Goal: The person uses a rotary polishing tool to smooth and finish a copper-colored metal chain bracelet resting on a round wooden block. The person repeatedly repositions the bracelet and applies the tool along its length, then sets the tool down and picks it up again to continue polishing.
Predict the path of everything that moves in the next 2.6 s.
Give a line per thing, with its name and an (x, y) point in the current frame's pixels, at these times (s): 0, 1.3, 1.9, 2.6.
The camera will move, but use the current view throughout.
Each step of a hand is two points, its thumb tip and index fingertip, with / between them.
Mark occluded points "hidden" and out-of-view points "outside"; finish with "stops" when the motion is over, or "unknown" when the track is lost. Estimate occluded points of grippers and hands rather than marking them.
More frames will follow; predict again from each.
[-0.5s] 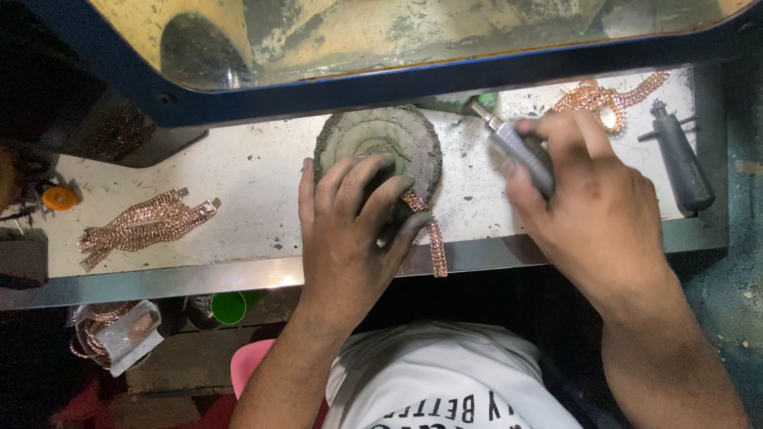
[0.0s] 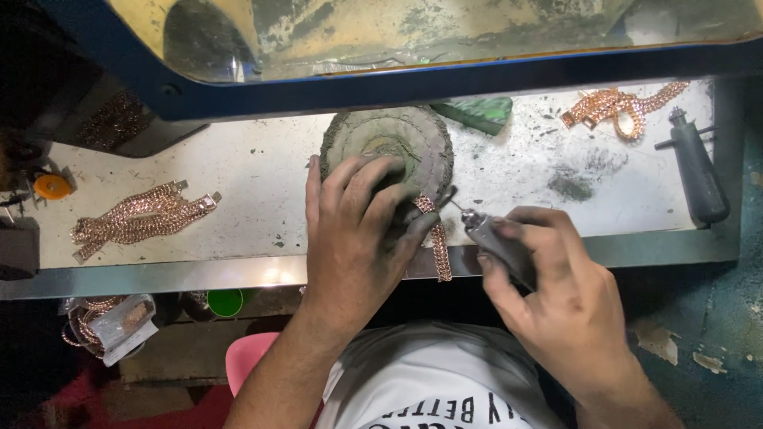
gray rotary polishing tool: (501, 245) (473, 246) stops
right hand: (487, 261)/(505, 230) (469, 265)/(475, 229) (465, 262)/(471, 222) (469, 262)/(481, 220)

